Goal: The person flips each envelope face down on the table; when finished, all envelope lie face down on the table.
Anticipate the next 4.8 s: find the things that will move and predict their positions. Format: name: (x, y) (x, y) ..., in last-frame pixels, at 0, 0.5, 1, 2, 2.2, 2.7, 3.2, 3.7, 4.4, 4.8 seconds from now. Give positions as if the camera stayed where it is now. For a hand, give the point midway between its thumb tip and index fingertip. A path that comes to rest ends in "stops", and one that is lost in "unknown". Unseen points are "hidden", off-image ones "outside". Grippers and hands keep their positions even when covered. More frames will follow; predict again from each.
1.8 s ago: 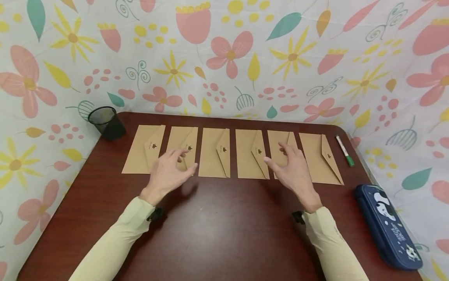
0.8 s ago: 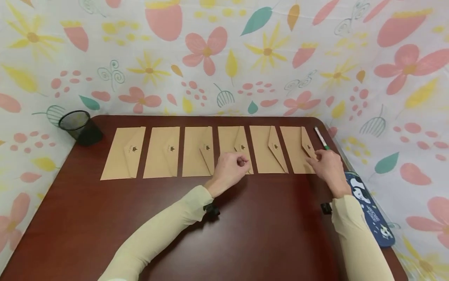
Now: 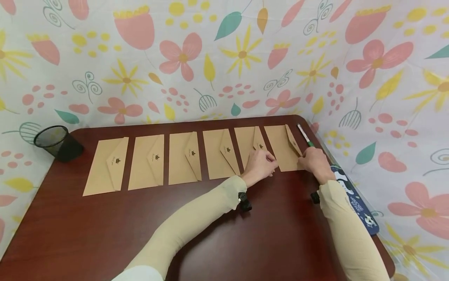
brown paper envelope: (283, 147) (290, 145) (291, 144) (287, 142) (289, 141) (293, 141) (289, 136) (283, 136) (286, 140) (287, 142)
left hand: (284, 162) (288, 159) (295, 156) (292, 153) (291, 154) (292, 162) (304, 147) (303, 152) (295, 156) (295, 159)
right hand: (311, 163) (322, 157) (326, 157) (311, 152) (312, 150) (312, 147) (304, 146) (296, 154) (308, 150) (311, 150)

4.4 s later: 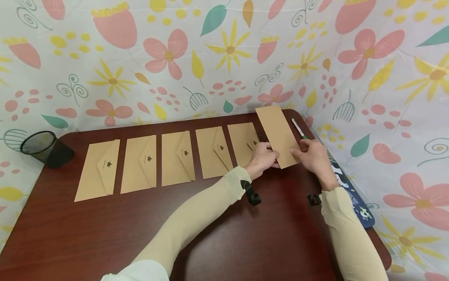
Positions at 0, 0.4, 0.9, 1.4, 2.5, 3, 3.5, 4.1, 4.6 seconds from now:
left hand: (288, 151) (289, 155) (283, 153) (284, 151) (286, 151) (270, 158) (254, 156) (248, 157) (251, 160)
right hand: (302, 146) (304, 145) (304, 151) (305, 152) (296, 143) (275, 157) (270, 164) (276, 162) (283, 158)

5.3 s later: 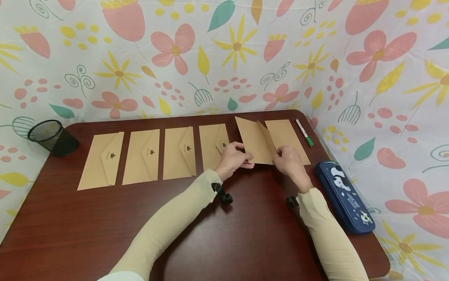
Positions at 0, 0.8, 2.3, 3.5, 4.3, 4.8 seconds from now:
brown paper envelope: (255, 142) (255, 141) (257, 133) (255, 135) (254, 142) (255, 144)
left hand: (257, 151) (257, 151) (271, 141) (258, 148) (253, 157) (253, 161)
right hand: (283, 157) (277, 152) (270, 146) (274, 149) stops

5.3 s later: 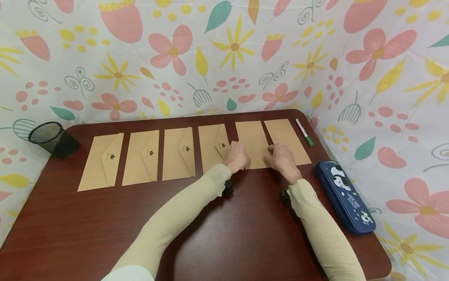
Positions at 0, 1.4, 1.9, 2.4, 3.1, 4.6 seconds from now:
brown paper envelope: (215, 148) (215, 148) (215, 148) (216, 148) (219, 145) (223, 141)
left hand: (253, 161) (225, 155) (218, 154) (213, 154) (217, 153) (219, 152)
right hand: (273, 152) (236, 165) (239, 166) (242, 163) (247, 163) (242, 150)

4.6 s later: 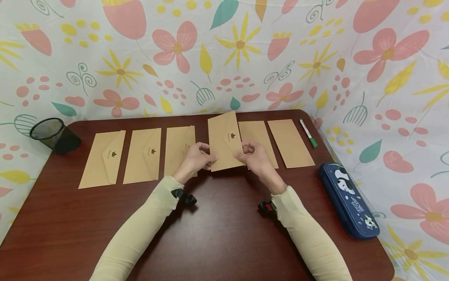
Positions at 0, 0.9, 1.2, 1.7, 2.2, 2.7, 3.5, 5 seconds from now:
left hand: (222, 151) (237, 143) (235, 144) (230, 147) (225, 149) (221, 152) (216, 159) (216, 156)
right hand: (245, 150) (237, 147) (230, 151) (228, 151) (239, 149) (241, 150) (241, 155) (235, 154)

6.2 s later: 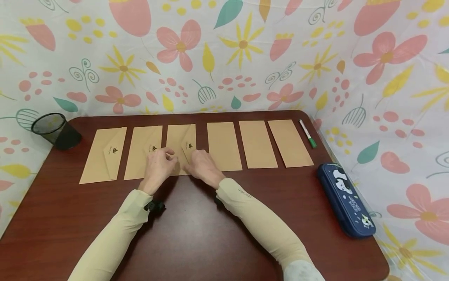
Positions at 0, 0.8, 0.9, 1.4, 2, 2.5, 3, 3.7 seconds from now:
left hand: (182, 156) (177, 155) (177, 155) (178, 155) (182, 155) (180, 154) (181, 155) (190, 151)
right hand: (197, 167) (207, 164) (207, 163) (208, 158) (211, 157) (206, 152) (206, 151) (200, 152)

